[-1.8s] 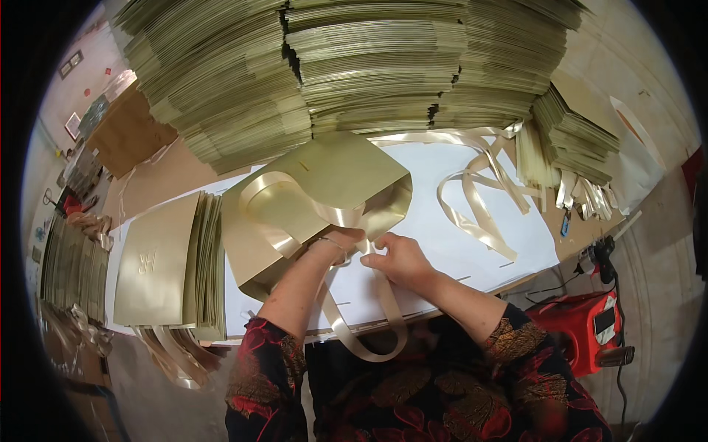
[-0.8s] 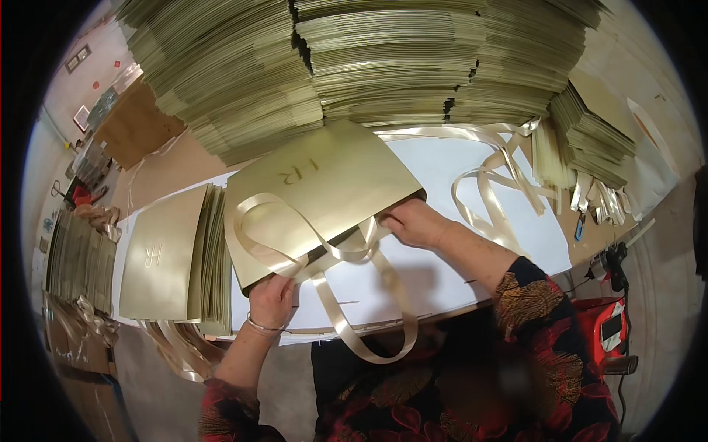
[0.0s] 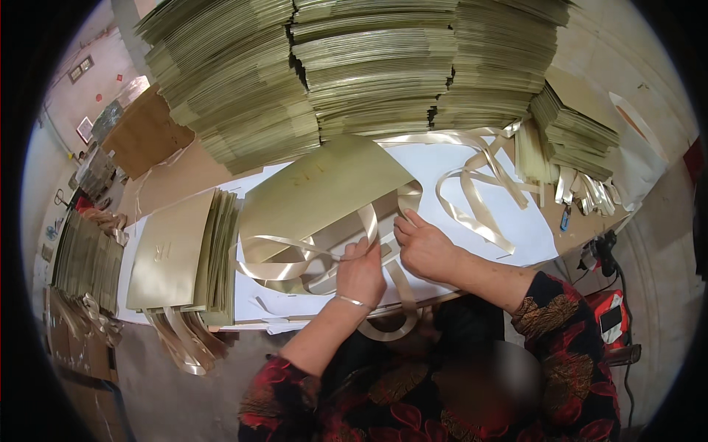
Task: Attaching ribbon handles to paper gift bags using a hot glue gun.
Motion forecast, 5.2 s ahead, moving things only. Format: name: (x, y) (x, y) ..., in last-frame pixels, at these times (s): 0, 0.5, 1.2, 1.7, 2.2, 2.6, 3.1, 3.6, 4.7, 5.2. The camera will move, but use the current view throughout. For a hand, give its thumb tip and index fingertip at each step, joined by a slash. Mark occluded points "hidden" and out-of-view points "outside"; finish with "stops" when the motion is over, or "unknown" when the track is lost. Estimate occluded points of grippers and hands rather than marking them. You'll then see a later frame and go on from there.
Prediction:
gold paper gift bag with two ribbon handles: (326, 204) (328, 208) (324, 205) (324, 205) (325, 205) (325, 206) (318, 205) (319, 219) (317, 209) (334, 210)
left hand: (376, 266)/(377, 259) (399, 270)/(399, 253) (394, 272)/(390, 259) (389, 263)/(387, 263) (395, 268)/(395, 268) (397, 274)/(397, 268) (402, 270)/(398, 267) (400, 271)/(397, 264) (380, 265)/(381, 250) (380, 263)/(378, 248)
right hand: (412, 258)/(411, 251) (371, 279)/(360, 274) (342, 126)/(349, 112) (387, 194)/(387, 175) (385, 242)/(378, 239) (375, 290)/(369, 279) (322, 120)/(322, 112) (291, 161)/(290, 154) (395, 210)/(399, 219) (598, 266)/(598, 270)

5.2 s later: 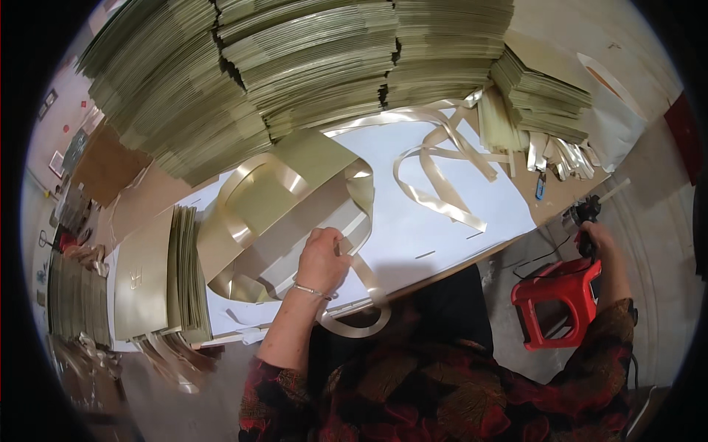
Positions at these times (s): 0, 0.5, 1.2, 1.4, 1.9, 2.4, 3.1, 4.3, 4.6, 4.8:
black and red hot glue gun: (586, 215) (574, 199) (400, 241) (411, 236) (407, 238) (358, 265) (358, 268) (367, 266) (353, 277) (350, 287)
left hand: (341, 257)/(336, 242) (335, 243)/(332, 244) (337, 241)/(335, 245) (343, 253)/(345, 250) (297, 320)/(300, 303) (307, 320)/(310, 304) stops
right hand: (578, 230)/(579, 233) (570, 242)/(566, 215) (416, 289)/(404, 267) (428, 285)/(415, 263) (429, 283)/(419, 267) (387, 309)/(374, 288) (392, 313)/(377, 293) (402, 319)/(383, 291) (382, 325)/(365, 292) (381, 331)/(363, 301)

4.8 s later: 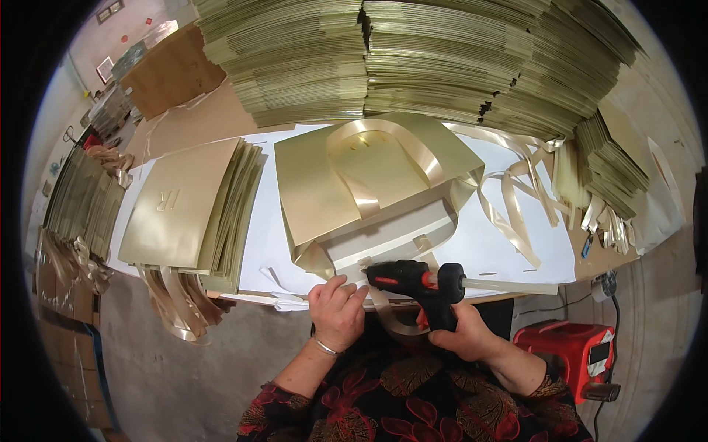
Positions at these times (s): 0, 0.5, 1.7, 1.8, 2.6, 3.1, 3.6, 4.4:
gold paper gift bag with two ribbon handles: (374, 188) (375, 192) (371, 188) (370, 187) (354, 189) (353, 187) (362, 177) (358, 180)
black and red hot glue gun: (423, 284) (441, 283) (446, 237) (456, 234) (635, 271) (614, 284) stops
left hand: (357, 303)/(366, 290) (358, 303)/(366, 290) (356, 302)/(366, 293) (356, 302)/(366, 294) (273, 259)/(268, 248) (294, 257)/(288, 235) (291, 249)/(286, 245) (404, 259)/(403, 214)
right hand: (433, 335)/(424, 300) (447, 340)/(438, 310) (438, 291)/(441, 261) (449, 286)/(454, 256) (618, 288)/(634, 273) (618, 258)/(631, 251) (446, 198)/(452, 206) (440, 212)/(447, 217)

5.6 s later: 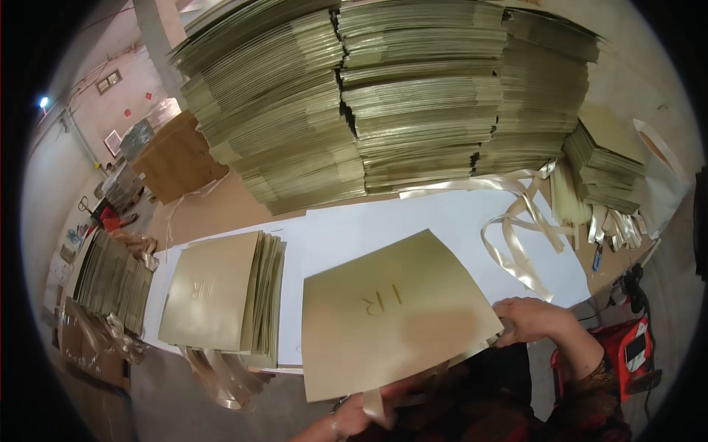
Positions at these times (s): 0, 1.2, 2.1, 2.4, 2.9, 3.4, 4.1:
gold paper gift bag with two ribbon handles: (393, 315) (203, 289) (212, 287) stops
gold paper gift bag: hidden hidden (195, 42) (367, 266) (396, 286) (397, 274) (390, 263)
left hand: (391, 395)/(402, 386) (243, 310)/(229, 291) (252, 312)/(245, 300) (240, 303)/(229, 285) (439, 361)/(440, 354) (411, 294)/(408, 282) (391, 320)/(381, 298)
right hand: (495, 327)/(493, 307) (244, 296)/(256, 307) (277, 16)/(260, 8) (425, 307)/(413, 293) (431, 331)/(432, 318) (407, 334)/(412, 332) (518, 281)/(521, 271)

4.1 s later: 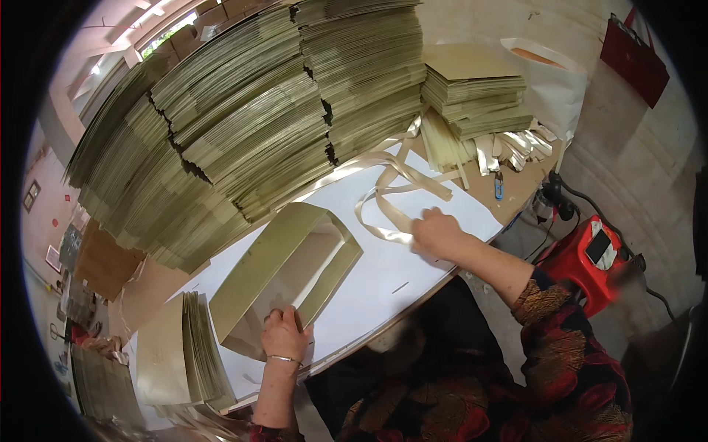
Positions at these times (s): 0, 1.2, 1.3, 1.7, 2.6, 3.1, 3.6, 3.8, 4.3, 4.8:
gold paper gift bag: (284, 278) (282, 267) (282, 267) (282, 265) (281, 270) (266, 274) (269, 269) (264, 275) (270, 268) (272, 269)
champagne satin ribbon strip: (371, 228) (410, 278) (411, 281) (406, 287) (397, 293) (375, 345) (338, 337) (339, 340) (341, 343) (342, 346)
left hand: (308, 327)/(291, 312) (305, 306)/(303, 299) (304, 305)/(304, 301) (305, 305)/(306, 302) (303, 315)/(297, 307) (289, 322)/(281, 316) (314, 288)/(301, 266) (314, 287)/(304, 276) (316, 285)/(312, 281) (323, 285)/(316, 281)
right hand: (411, 246)/(412, 234) (325, 324)/(326, 319) (322, 325)/(326, 326) (322, 320)/(324, 326) (321, 343)/(335, 349) (584, 347)/(581, 330) (351, 290)/(343, 280) (338, 297)/(337, 289) (322, 303)/(332, 299) (323, 303)/(326, 299)

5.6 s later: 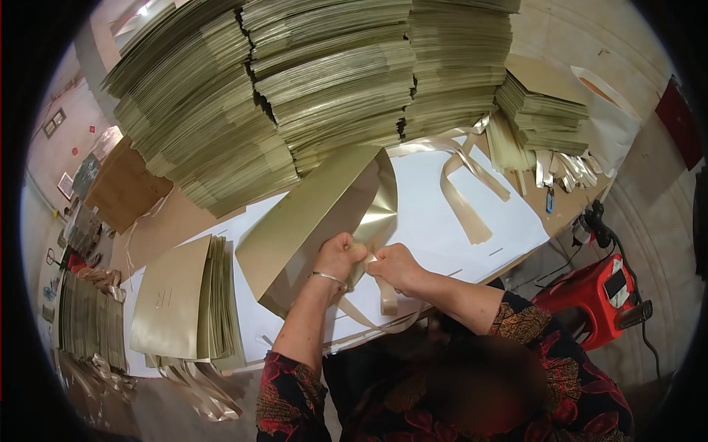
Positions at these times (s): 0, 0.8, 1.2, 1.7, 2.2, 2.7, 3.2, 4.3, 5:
black and red hot glue gun: (594, 224) (594, 224) (594, 224) (594, 224) (594, 224) (594, 224) hidden hidden (592, 209)
gold paper gift bag: (316, 227) (315, 237) (320, 234) (316, 236) (315, 239) (318, 243) (326, 229) (327, 239) (331, 232)
champagne satin ribbon strip: (389, 327) (398, 367) (399, 365) (398, 353) stops
left hand: (366, 250)/(360, 251) (365, 253)/(356, 248) (363, 250)/(361, 245) (322, 271)/(315, 257) (309, 313)/(306, 310) (336, 343)/(335, 332) (344, 311)/(344, 307) (383, 285)/(375, 276) (384, 268)/(378, 260)
right hand: (370, 268)/(377, 273) (401, 295)/(397, 307) (390, 283)/(406, 286) (399, 220)/(411, 219) (411, 230)/(414, 233) (389, 262)/(381, 259) (408, 238)/(407, 237) (568, 186)/(577, 190) (595, 232)/(585, 222)

